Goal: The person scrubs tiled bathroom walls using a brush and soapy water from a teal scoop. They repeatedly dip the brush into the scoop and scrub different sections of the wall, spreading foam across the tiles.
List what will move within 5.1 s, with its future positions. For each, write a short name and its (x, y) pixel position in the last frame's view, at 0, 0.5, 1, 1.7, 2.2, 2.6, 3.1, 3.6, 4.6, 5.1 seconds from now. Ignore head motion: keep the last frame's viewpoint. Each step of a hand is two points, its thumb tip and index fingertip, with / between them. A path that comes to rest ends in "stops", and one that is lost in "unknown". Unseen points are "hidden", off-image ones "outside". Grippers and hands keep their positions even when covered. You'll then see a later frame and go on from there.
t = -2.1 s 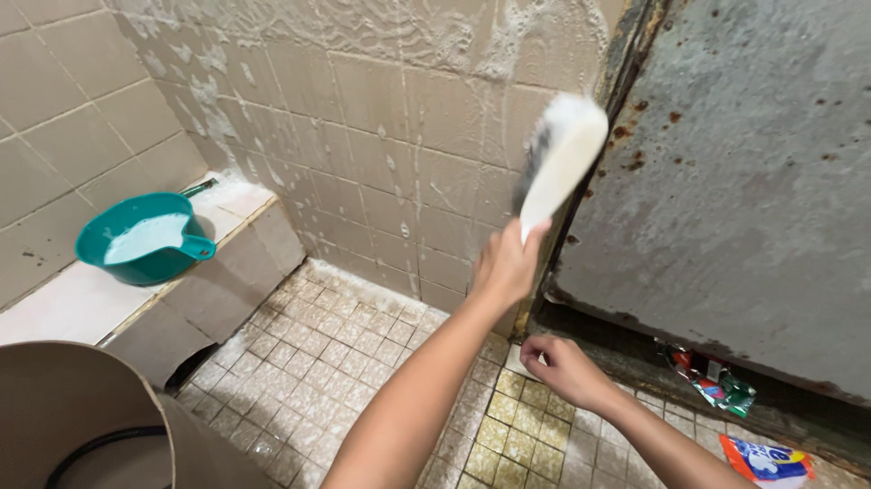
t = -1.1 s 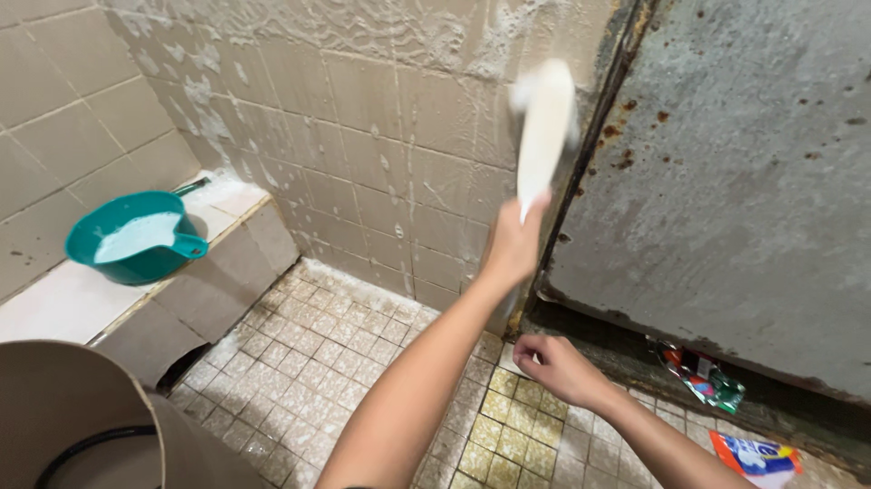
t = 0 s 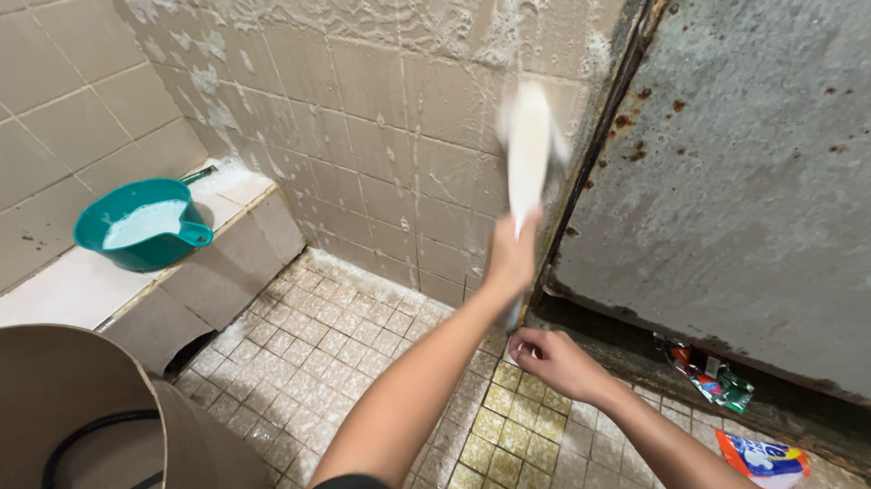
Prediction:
white scrub brush: (528, 160) (500, 170) (428, 99) (425, 184) (399, 154) (396, 124) (394, 113) (472, 55) (555, 119) (509, 160)
left hand: (535, 208)/(537, 224) (507, 212)/(507, 236) (458, 145)/(467, 183) (449, 201)/(480, 225) (385, 176)/(418, 173) (356, 203)/(372, 208) (368, 196)/(377, 201) (394, 198)/(400, 204) (426, 195)/(429, 198) (414, 198)/(418, 202)
right hand: (516, 358)/(514, 356) (519, 363)/(519, 362) (519, 360)/(519, 360) (479, 263)/(495, 243) (430, 209)/(425, 178) (438, 176)/(429, 153) (442, 164)/(434, 153) (510, 157)/(504, 153) (611, 208)/(600, 182) (566, 233)/(556, 218)

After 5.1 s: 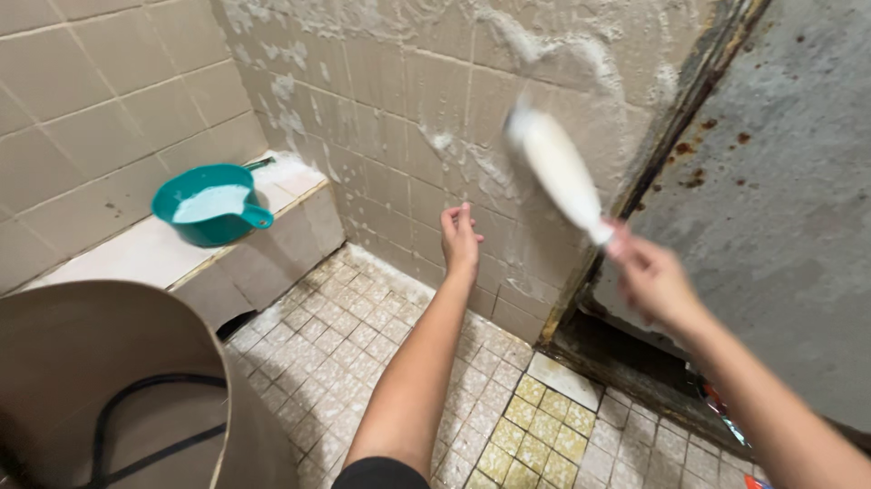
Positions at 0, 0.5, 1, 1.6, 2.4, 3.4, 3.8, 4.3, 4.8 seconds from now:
white scrub brush: (562, 174) (455, 164) (416, 155) (442, 53) (438, 71) (457, 40) (478, 44) (540, 145) (554, 170)
left hand: (463, 204)/(464, 208) (421, 209)/(423, 213) (376, 204)/(373, 206) (388, 196)/(383, 197) (408, 182)/(400, 180) (404, 188)/(399, 190) (405, 190)/(400, 192) (417, 191)/(411, 192) (441, 188)/(435, 188)
right hand: (613, 247)/(603, 233) (499, 203)/(491, 193) (455, 180)/(451, 166) (480, 132)/(478, 141) (482, 127)/(482, 122) (494, 115)/(487, 107) (511, 125)/(504, 123) (604, 195)/(600, 190) (623, 227)/(621, 207)

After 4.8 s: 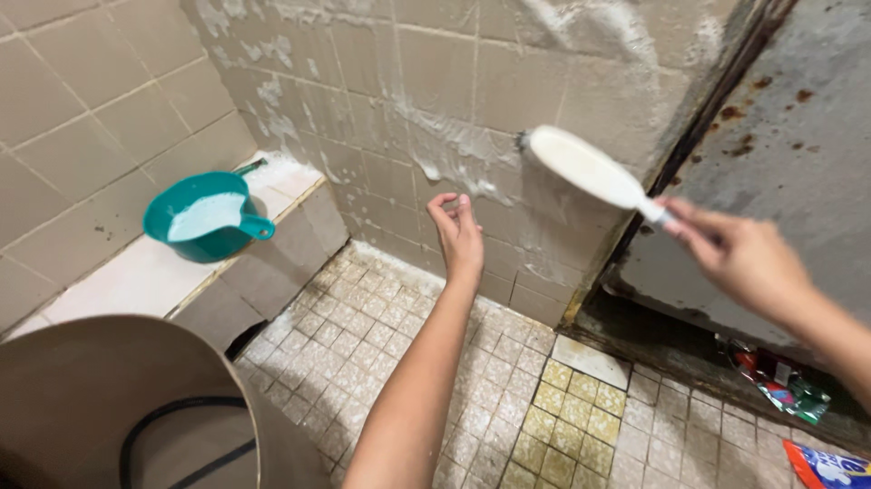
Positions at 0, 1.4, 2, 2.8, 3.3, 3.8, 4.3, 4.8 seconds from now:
white scrub brush: (593, 171) (385, 81) (371, 45) (383, 98) (378, 20) (362, 112) (382, 149) (366, 133)
left hand: (462, 198)/(453, 197) (311, 218)/(300, 206) (300, 216)/(289, 207) (307, 221)/(294, 213) (309, 225)/(297, 217) (306, 228)/(296, 218) (306, 231)/(298, 223) (306, 237)/(298, 227)
right hand: (683, 235)/(676, 210) (434, 144)/(416, 121) (418, 121)/(415, 113) (437, 142)/(421, 116) (427, 121)/(413, 96) (422, 148)/(408, 128) (440, 189)/(422, 171) (424, 168)/(408, 152)

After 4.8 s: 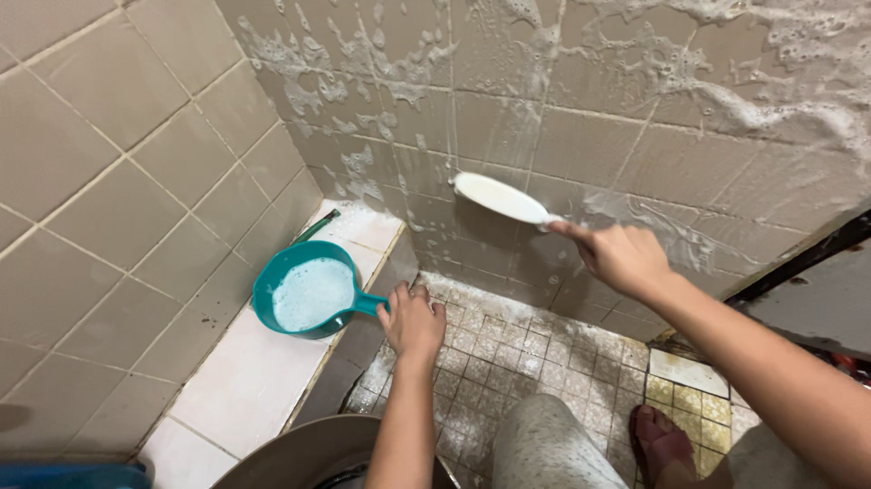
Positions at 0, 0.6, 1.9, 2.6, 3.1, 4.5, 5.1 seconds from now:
white scrub brush: (505, 200) (499, 105) (455, 91) (499, 209) (501, 216) (337, 196) (331, 192)
left hand: (438, 305)/(423, 293) (435, 301)/(421, 288) (424, 289)/(412, 286) (431, 288)/(419, 284) (438, 290)/(425, 283) (371, 283)/(381, 290) (370, 281)/(381, 289)
right hand: (582, 239)/(556, 218) (570, 195)/(551, 173) (520, 184)/(501, 161) (575, 240)/(545, 226) (593, 255)/(553, 229) (387, 209)/(369, 195) (372, 211)/(362, 205)

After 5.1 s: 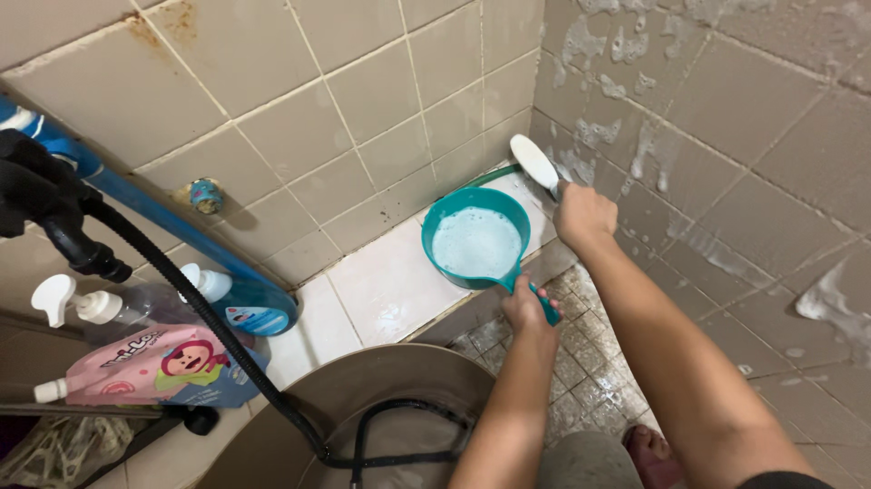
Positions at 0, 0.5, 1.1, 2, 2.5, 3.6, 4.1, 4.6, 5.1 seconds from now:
white scrub brush: (538, 166) (519, 176) (540, 167) (491, 222) (534, 153) (704, 70) (715, 76) (682, 116) (716, 59)
left hand: (526, 272)/(532, 287) (522, 272)/(530, 285) (523, 275)/(529, 287) (520, 272)/(537, 284) (497, 279)/(533, 281) (599, 273)/(575, 248) (598, 273)/(577, 251) stops
right hand: (569, 206)/(560, 193) (548, 215)/(542, 196) (568, 209)/(569, 191) (570, 238)/(547, 213) (605, 202)/(584, 178) (750, 202)/(727, 164) (763, 204)/(737, 172) (749, 226)/(710, 187) (748, 192)/(753, 136)

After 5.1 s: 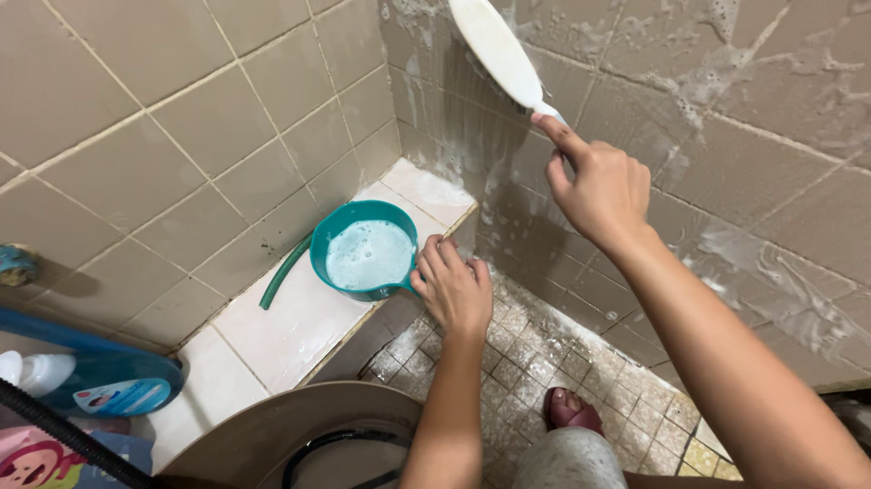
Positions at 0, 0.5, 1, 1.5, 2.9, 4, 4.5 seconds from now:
white scrub brush: (501, 57) (481, 84) (474, 149) (493, 158) (490, 98) (492, 165) (495, 143)
left hand: (472, 260)/(454, 244) (474, 261)/(456, 247) (475, 259)/(461, 247) (473, 259)/(458, 246) (476, 260)/(460, 248) (490, 261)/(475, 247) (489, 265)/(473, 250)
right hand: (557, 161)/(546, 115) (527, 174)/(528, 134) (518, 202)/(511, 179) (534, 206)/(530, 186) (545, 184)/(537, 165) (538, 216)/(535, 196) (544, 195)/(544, 170)

